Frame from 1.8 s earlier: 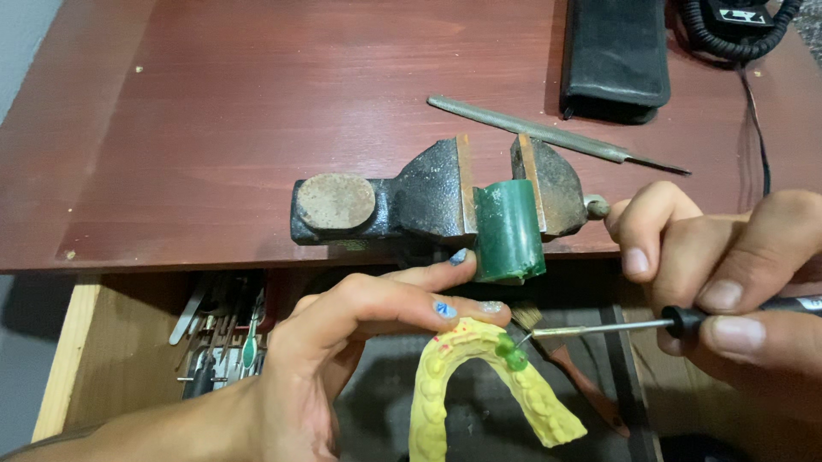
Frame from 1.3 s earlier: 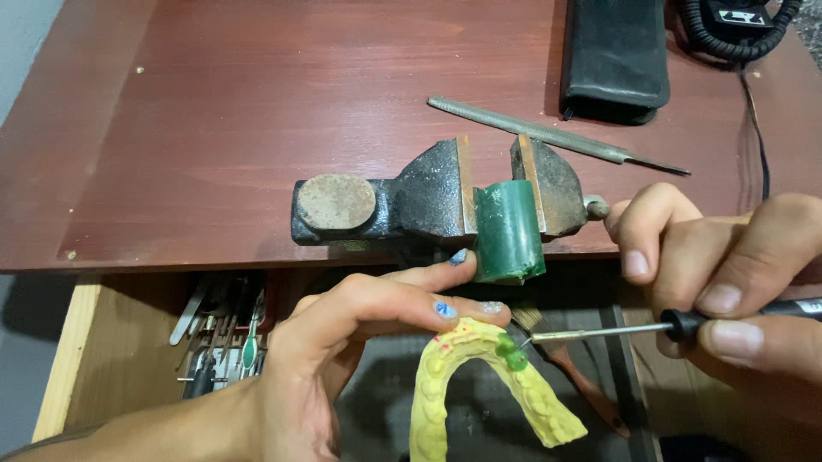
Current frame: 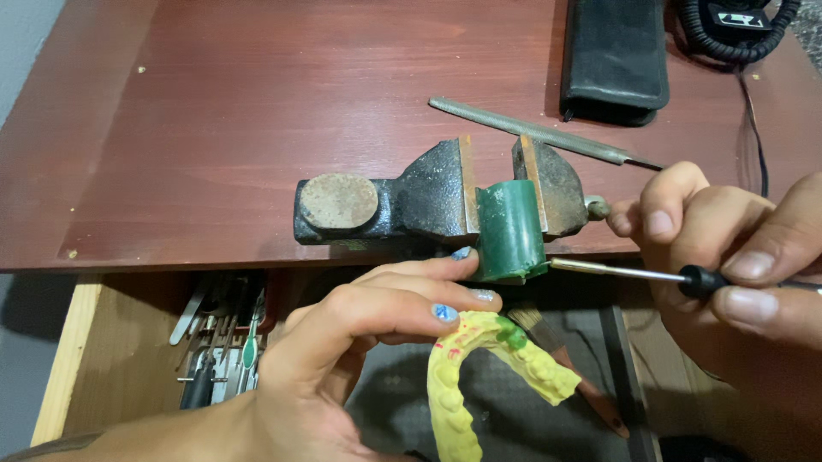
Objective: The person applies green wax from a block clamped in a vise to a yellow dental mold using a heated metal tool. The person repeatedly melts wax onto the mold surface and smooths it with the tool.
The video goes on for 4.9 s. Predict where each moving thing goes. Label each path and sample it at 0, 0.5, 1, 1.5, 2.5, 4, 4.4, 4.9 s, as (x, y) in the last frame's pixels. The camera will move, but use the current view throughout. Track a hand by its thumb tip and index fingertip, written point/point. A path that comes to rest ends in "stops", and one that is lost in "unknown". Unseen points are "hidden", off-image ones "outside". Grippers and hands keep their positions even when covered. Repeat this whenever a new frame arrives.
heated wax pen with black handle: (699, 281) (698, 282) (701, 286) (701, 285) (684, 336) (685, 331) stops
right hand: (731, 296)/(750, 276) (731, 298)/(753, 281) (741, 305)/(757, 282) (735, 301)/(758, 285) (717, 347)/(737, 329) (721, 342)/(744, 322) stops

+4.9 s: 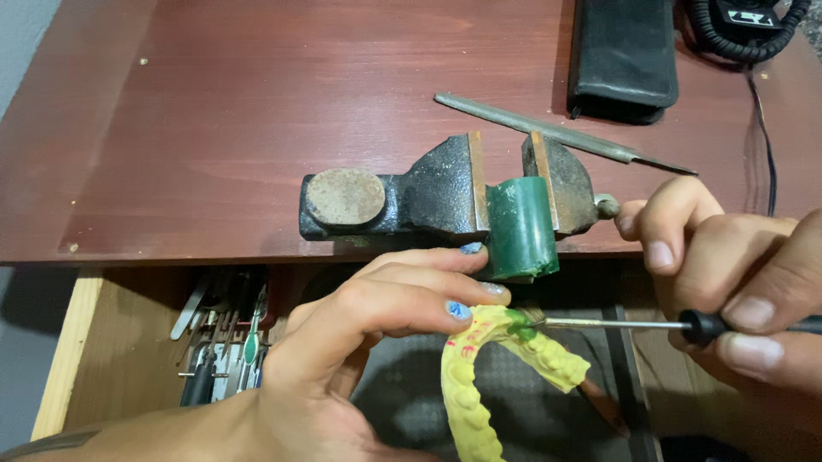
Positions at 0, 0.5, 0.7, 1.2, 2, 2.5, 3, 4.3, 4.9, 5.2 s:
heated wax pen with black handle: (697, 326) (696, 329) (697, 327) (697, 325) (696, 324) (699, 321) (722, 293) (709, 279) stops
left hand: outside/(460, 315) outside/(462, 317) outside/(459, 315) outside/(462, 317) outside/(462, 312) outside/(459, 313) outside/(450, 306) stops
right hand: (737, 339)/(757, 319) (741, 347)/(758, 323) (734, 340)/(759, 319) (738, 339)/(756, 319) (731, 334)/(756, 313) (735, 342)/(760, 309) (754, 306)/(778, 286) (741, 295)/(766, 274) stops

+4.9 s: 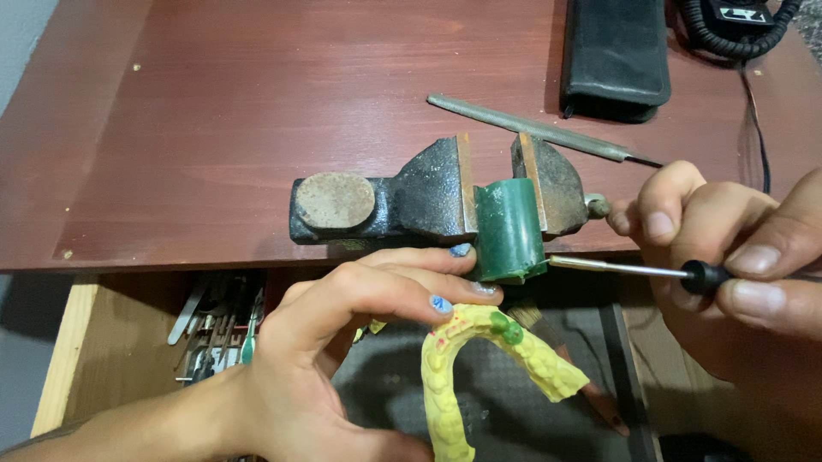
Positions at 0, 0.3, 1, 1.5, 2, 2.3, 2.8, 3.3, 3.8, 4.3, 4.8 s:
heated wax pen with black handle: (700, 277) (700, 277) (700, 318) (678, 325) (679, 322) (680, 323) (677, 322) (678, 325) (683, 323) stops
right hand: (735, 296)/(756, 271) (731, 293)/(754, 272) (738, 329)/(758, 307) (710, 329)/(732, 312) (715, 337)/(738, 312) (717, 334)/(737, 310) (715, 335)/(737, 310) (714, 334)/(736, 314) (719, 334)/(740, 309) stops

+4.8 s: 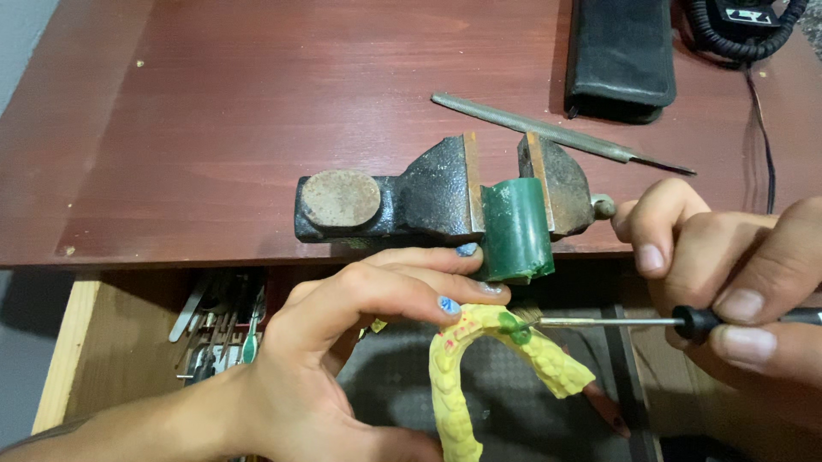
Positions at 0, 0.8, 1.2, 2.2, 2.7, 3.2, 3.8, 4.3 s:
yellow dental mold with green wax: (483, 322) (483, 324) (483, 322) (485, 354) (485, 332) (557, 424) (488, 385) (402, 340)
heated wax pen with black handle: (692, 322) (690, 323) (692, 321) (740, 275) (743, 251) (727, 255) (715, 257) (715, 260)
left hand: (450, 461)/(448, 309) outside/(450, 311) outside/(449, 307) outside/(440, 340) outside/(469, 274) unknown
right hand: (731, 340)/(755, 311) (730, 336)/(748, 308) (733, 339)/(751, 309) (778, 268)/(790, 266) (779, 258)/(796, 242) (751, 266)/(777, 247) (739, 260)/(772, 251) (744, 266)/(767, 251)

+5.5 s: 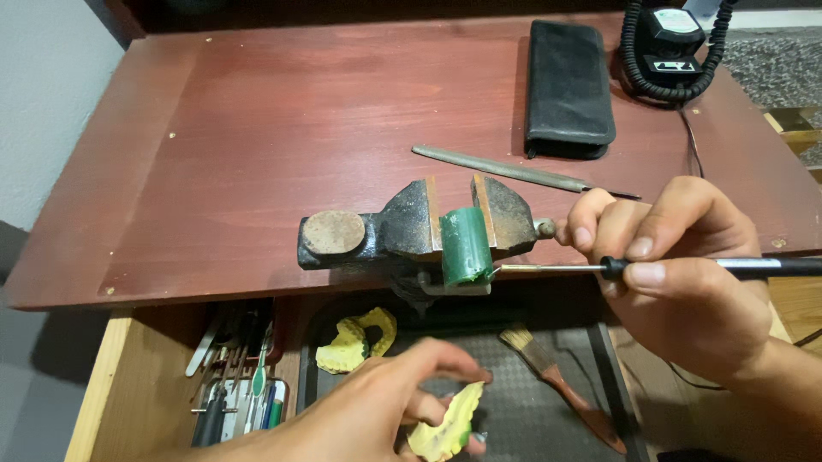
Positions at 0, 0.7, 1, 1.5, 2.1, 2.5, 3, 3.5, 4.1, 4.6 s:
yellow dental mold with green wax: (452, 424) (442, 362) (436, 359) (429, 352) (426, 348) (426, 349) (428, 352) (427, 351) (425, 350) (427, 390)
heated wax pen with black handle: (614, 268) (608, 259) (610, 260) (622, 265) (585, 349) (579, 359) (575, 360) (577, 359) (579, 355) (625, 283)
left hand: outside/(488, 378) (434, 378)/(448, 321) (421, 358)/(419, 345) (404, 345)/(412, 339) (393, 343)/(408, 334) (400, 338)/(412, 332) (405, 336)/(415, 332) (402, 336)/(412, 332) (393, 338)/(411, 330) (398, 409)/(420, 367)
right hand: (633, 270)/(649, 259) (634, 263)/(643, 250) (632, 262)/(638, 251) (648, 266)/(651, 256) (611, 365)/(615, 332) (608, 377)/(608, 347) (604, 381)/(607, 350) (606, 378)/(608, 350) (606, 375)/(610, 349) (645, 280)/(651, 271)

